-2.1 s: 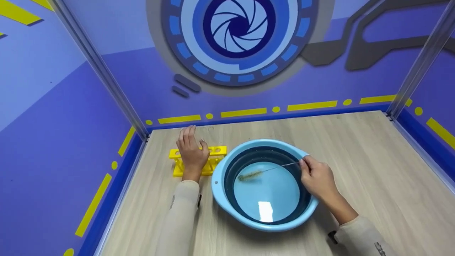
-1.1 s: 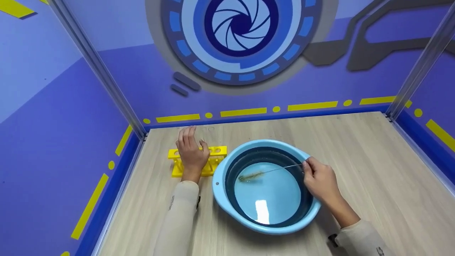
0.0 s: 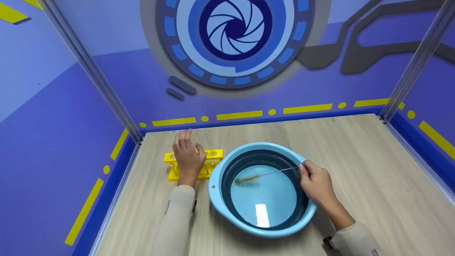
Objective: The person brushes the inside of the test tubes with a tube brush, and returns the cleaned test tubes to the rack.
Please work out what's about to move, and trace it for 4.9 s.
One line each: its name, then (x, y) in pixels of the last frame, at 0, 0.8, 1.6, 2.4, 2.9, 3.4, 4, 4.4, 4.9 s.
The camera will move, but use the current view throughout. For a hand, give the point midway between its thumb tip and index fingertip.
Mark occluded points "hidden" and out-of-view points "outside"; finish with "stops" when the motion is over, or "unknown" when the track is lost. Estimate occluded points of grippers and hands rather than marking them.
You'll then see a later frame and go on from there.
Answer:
wire tube brush with tan bristles: (268, 174) (273, 176) (284, 167) (287, 165) (286, 165) (290, 159) (289, 161) (289, 163) (282, 169)
clear glass test tube: hidden hidden (197, 147) (192, 138) (203, 156) (207, 169) (211, 170) stops
left hand: (196, 138) (198, 139) (205, 138) (196, 125) (224, 145) (238, 161) (241, 168) (241, 168) (242, 174)
right hand: (300, 172) (305, 175) (319, 170) (326, 168) (328, 168) (335, 165) (333, 166) (333, 169) (324, 176)

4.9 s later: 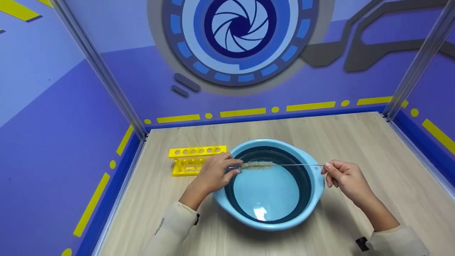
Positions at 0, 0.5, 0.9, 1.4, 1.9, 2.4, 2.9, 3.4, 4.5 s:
wire tube brush with tan bristles: (284, 165) (281, 164) (281, 166) (273, 168) (267, 167) (253, 167) (249, 169) (248, 176) (249, 170)
clear glass test tube: (215, 167) (215, 167) (219, 168) (224, 168) (227, 167) (234, 165) (240, 167) (238, 175) (239, 169)
left hand: (245, 169) (244, 167) (246, 170) (250, 170) (255, 169) (263, 169) (268, 172) (266, 182) (269, 175)
right hand: (326, 172) (322, 172) (326, 173) (317, 178) (308, 180) (293, 184) (285, 183) (288, 183) (287, 180)

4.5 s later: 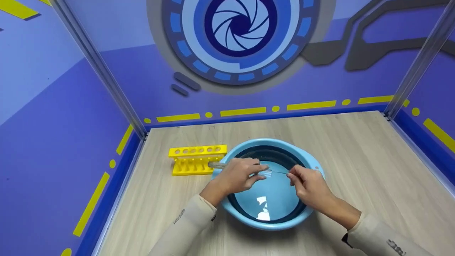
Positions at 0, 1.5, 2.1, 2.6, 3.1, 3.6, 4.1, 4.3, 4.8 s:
wire tube brush with tan bristles: (250, 169) (248, 175) (247, 175) (252, 175) (264, 177) (271, 175) (274, 174) (276, 174) (282, 174)
clear glass test tube: (240, 169) (238, 173) (237, 174) (232, 171) (220, 172) (214, 169) stops
left hand: (270, 175) (268, 179) (269, 180) (260, 177) (247, 177) (242, 172) stops
right hand: (288, 180) (285, 184) (289, 185) (296, 185) (309, 187) (313, 188) (317, 188) (320, 184) (327, 181)

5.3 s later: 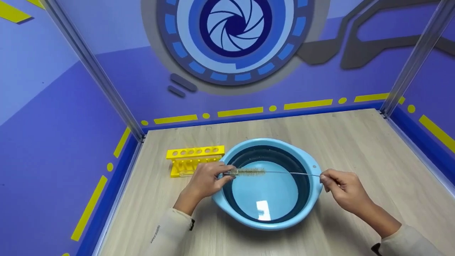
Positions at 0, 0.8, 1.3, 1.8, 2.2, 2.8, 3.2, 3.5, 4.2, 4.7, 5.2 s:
wire tube brush with tan bristles: (279, 172) (261, 174) (254, 174) (248, 177) (243, 178) (246, 174) (245, 175) (247, 178) (241, 172) (244, 177) (245, 169)
clear glass test tube: (209, 172) (220, 172) (227, 173) (230, 175) (234, 177) (237, 172) (235, 174) (237, 177) (232, 170) (234, 176) (235, 167)
left hand: (238, 174) (252, 176) (259, 177) (261, 179) (265, 181) (268, 176) (268, 178) (266, 183) (264, 171) (266, 186) (267, 171)
right hand: (323, 183) (304, 186) (297, 183) (288, 186) (283, 187) (287, 187) (284, 186) (287, 183) (283, 187) (288, 185) (287, 188)

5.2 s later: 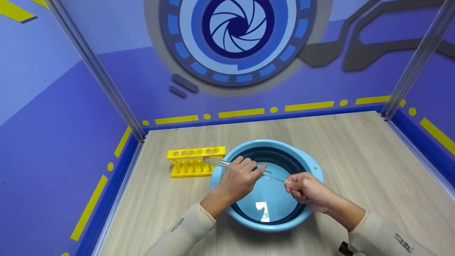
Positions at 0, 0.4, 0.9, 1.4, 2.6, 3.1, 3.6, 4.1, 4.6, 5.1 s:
wire tube brush with tan bristles: (246, 170) (245, 175) (247, 174) (245, 172) (256, 180) (264, 183) (271, 181) (276, 176) (280, 175) (286, 176)
clear glass test tube: (237, 168) (237, 174) (238, 173) (236, 170) (233, 176) (225, 179) (224, 175) (219, 169) (214, 166) (213, 169)
left hand: (268, 172) (270, 182) (269, 183) (268, 179) (265, 184) (255, 184) (254, 181) (248, 174) (242, 170) (236, 175)
right hand: (288, 189) (287, 188) (287, 190) (283, 192) (298, 188) (306, 191) (315, 190) (319, 191) (325, 190) (328, 189)

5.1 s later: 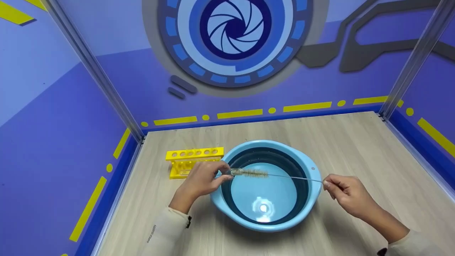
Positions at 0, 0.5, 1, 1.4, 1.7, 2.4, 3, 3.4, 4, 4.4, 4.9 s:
wire tube brush with tan bristles: (283, 176) (282, 173) (263, 177) (251, 175) (248, 177) (246, 173) (246, 177) (243, 172) stops
clear glass test tube: (211, 170) (212, 172) (226, 171) (234, 172) (237, 174) (236, 169) (236, 176) (233, 170) stops
left hand: (234, 176) (237, 175) (249, 178) (260, 177) (262, 179) (262, 172) (263, 181) (260, 175) (259, 179) (258, 180) (260, 176)
right hand: (325, 189) (326, 186) (304, 192) (292, 192) (288, 193) (289, 192) (288, 183) (284, 188) (283, 183) (282, 187) (281, 188)

